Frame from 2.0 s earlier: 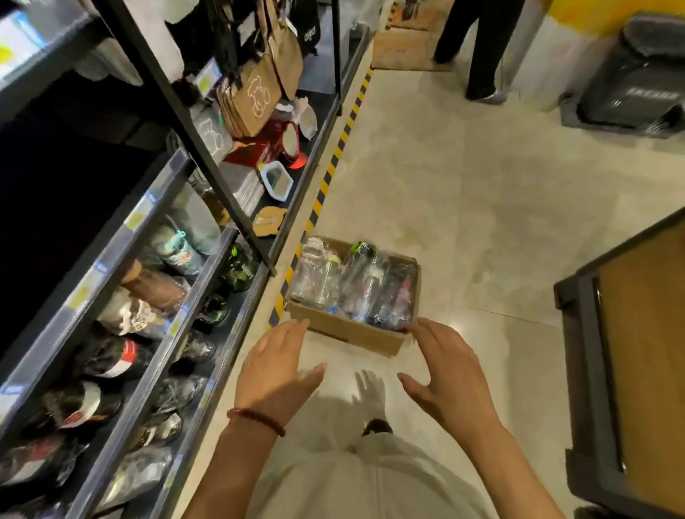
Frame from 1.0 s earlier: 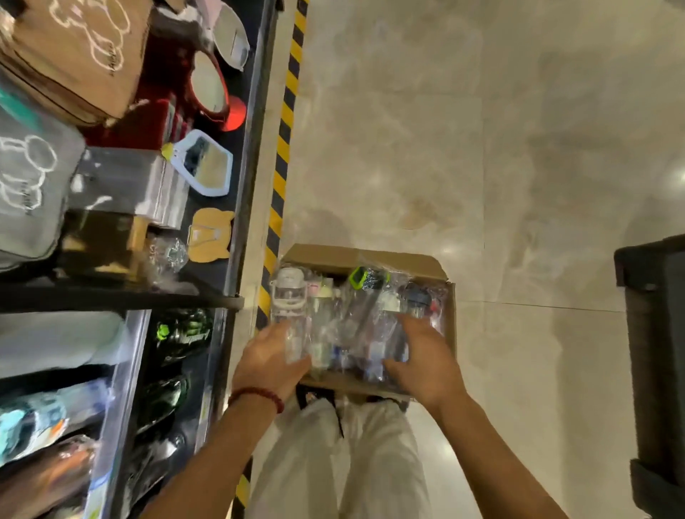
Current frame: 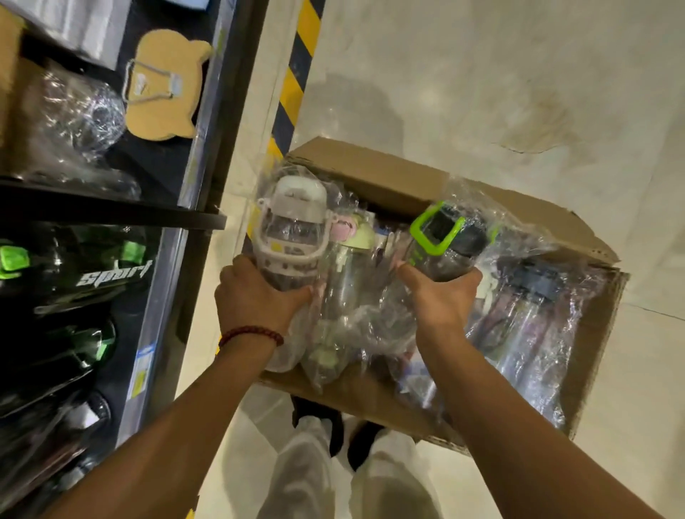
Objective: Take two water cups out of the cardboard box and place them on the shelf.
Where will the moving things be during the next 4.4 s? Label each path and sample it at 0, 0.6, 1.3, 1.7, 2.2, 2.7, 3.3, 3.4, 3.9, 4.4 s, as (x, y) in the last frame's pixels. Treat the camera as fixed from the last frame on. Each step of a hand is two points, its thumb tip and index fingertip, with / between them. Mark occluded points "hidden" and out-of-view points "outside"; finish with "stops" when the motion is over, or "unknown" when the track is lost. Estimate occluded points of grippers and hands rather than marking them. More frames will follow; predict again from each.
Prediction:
clear bottle with cream lid and handle: (291, 257) (304, 275) hidden hidden hidden hidden hidden hidden hidden hidden
gray bottle with black lid and green handle: (423, 273) (407, 311) hidden hidden hidden hidden hidden hidden hidden hidden
left hand: (324, 283)/(264, 265) (338, 311)/(294, 260) unknown
right hand: (399, 261)/(443, 262) (377, 308)/(421, 284) unknown

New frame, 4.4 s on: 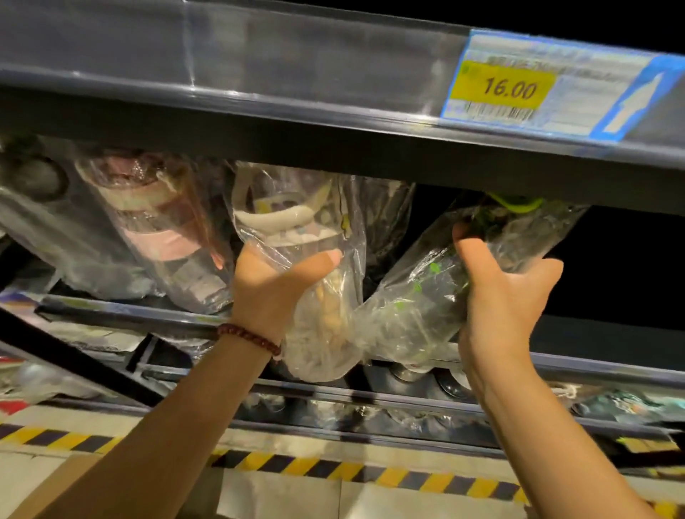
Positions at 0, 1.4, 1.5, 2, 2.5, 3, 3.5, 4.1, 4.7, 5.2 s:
clear bottle with cream lid and handle: (303, 257) (284, 241) (281, 241) (280, 240) (278, 237) (272, 233) (267, 243) (258, 255) stops
gray bottle with black lid and green handle: (455, 278) (394, 247) (394, 247) (394, 256) (385, 249) (378, 246) (374, 260) (377, 275) stops
left hand: (343, 256)/(322, 225) (318, 260)/(294, 252) (317, 268)/(297, 254) (316, 285)/(293, 260) (299, 286)/(292, 264) (305, 274)/(263, 265) (294, 284)/(244, 236) outside unknown
right hand: (461, 237)/(506, 246) (345, 260)/(412, 256) (345, 267)/(417, 268) (361, 306)/(404, 286) (349, 305)/(389, 278) (344, 299)/(384, 276) (362, 316)/(408, 273) outside unknown

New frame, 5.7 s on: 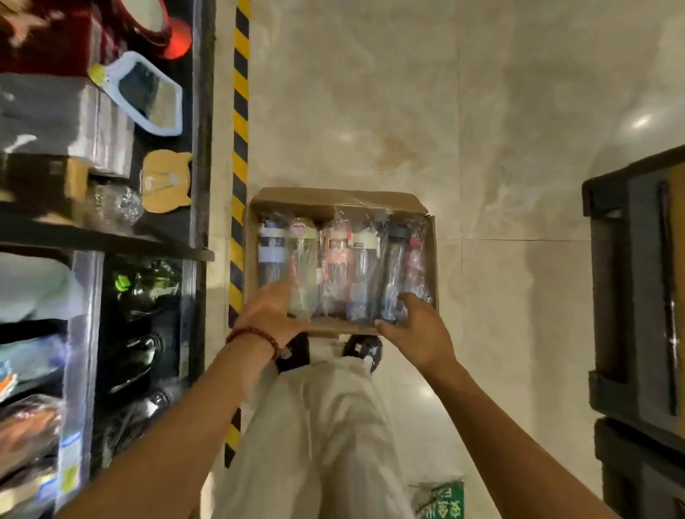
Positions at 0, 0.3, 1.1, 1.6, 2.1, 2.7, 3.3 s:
light green bottle with pink latch: (303, 268) (303, 268) (311, 270) (278, 229) hidden hidden hidden
smoky bottle with dark gray lid: (393, 273) (393, 273) (390, 278) (385, 245) (468, 208) hidden hidden
left hand: (310, 316)/(293, 276) (316, 287)/(294, 267) (331, 271)/(302, 263) (306, 246)/(277, 216) unknown
right hand: (377, 319)/(396, 296) (376, 291)/(400, 272) (369, 272)/(393, 272) (352, 261)/(387, 229) (358, 309)/(530, 127) unknown

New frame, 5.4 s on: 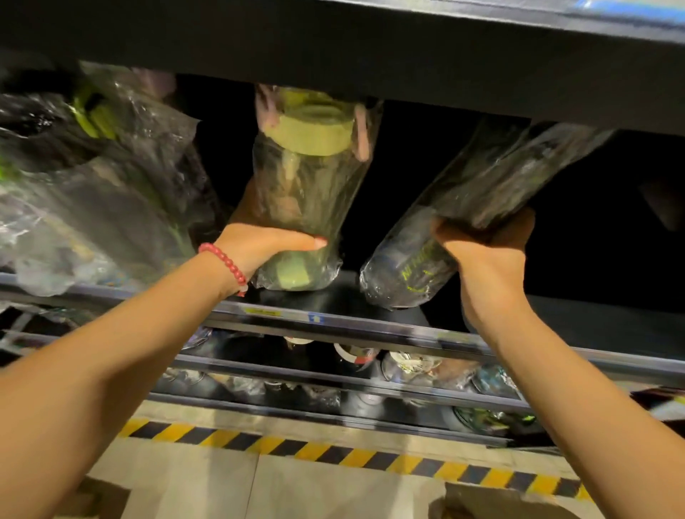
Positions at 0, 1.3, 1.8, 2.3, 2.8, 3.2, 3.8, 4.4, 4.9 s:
light green bottle with pink latch: (305, 193) (285, 175) (281, 171) (277, 168) (274, 197) stops
smoky bottle with dark gray lid: (466, 209) (404, 189) (377, 160) (369, 178) (363, 197) stops
left hand: (328, 241)/(311, 232) (303, 236)/(254, 205) unknown
right hand: (419, 225)/(466, 197) (356, 252)/(377, 274) (339, 221)/(394, 176) (337, 228)/(385, 187) (415, 395)/(436, 333) outside unknown

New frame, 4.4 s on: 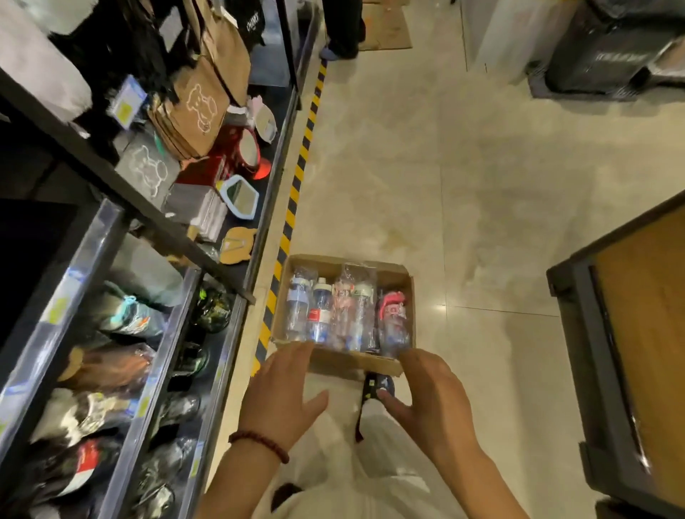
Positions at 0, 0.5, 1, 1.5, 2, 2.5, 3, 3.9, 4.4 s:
clear bottle with pink band: (342, 308) (342, 308) (342, 308) (346, 306) (349, 310) (324, 281) (275, 204) (136, 297) outside
clear bottle with orange latch and lettering: (362, 316) (362, 316) (362, 316) (378, 313) (376, 316) (368, 286) (354, 216) (302, 221) (169, 441)
left hand: (332, 380)/(316, 330) (352, 294)/(336, 276) (342, 312)/(331, 303) (352, 307)/(344, 307) (359, 313)/(340, 309) (335, 282)/(320, 276) (293, 208)/(274, 191) (188, 283)/(104, 284) outside
right hand: (380, 413)/(392, 379) (374, 288)/(380, 283) (349, 310)/(368, 305) (362, 305)/(382, 301) (363, 308)/(381, 301) (355, 279)/(375, 263) (332, 202)/(370, 179) (273, 238)/(282, 160) (138, 501)/(119, 376)

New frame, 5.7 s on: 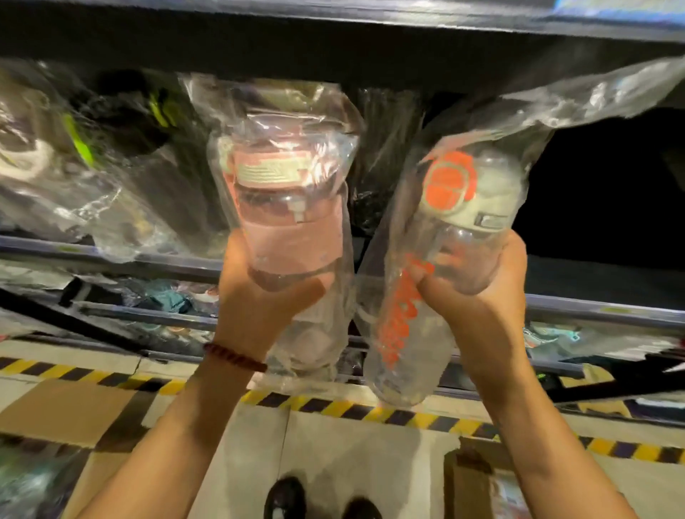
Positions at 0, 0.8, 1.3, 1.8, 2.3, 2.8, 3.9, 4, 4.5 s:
clear bottle with pink band: (294, 251) (285, 177) (290, 191) (270, 188) (265, 192) (261, 191) (237, 196) (237, 196) hidden
clear bottle with orange latch and lettering: (441, 273) (501, 198) (463, 192) (383, 171) (353, 177) (350, 177) (370, 207) (370, 207) hidden
left hand: (327, 284)/(284, 229) (323, 183)/(265, 159) (332, 214)/(273, 172) (315, 220)/(256, 179) (318, 229)/(259, 190) (306, 231)/(241, 182) outside outside unknown
right hand: (412, 269)/(462, 219) (498, 174)/(544, 179) (439, 186)/(511, 181) (359, 190)/(400, 166) (334, 230)/(392, 196) (336, 235)/(395, 195) outside outside unknown

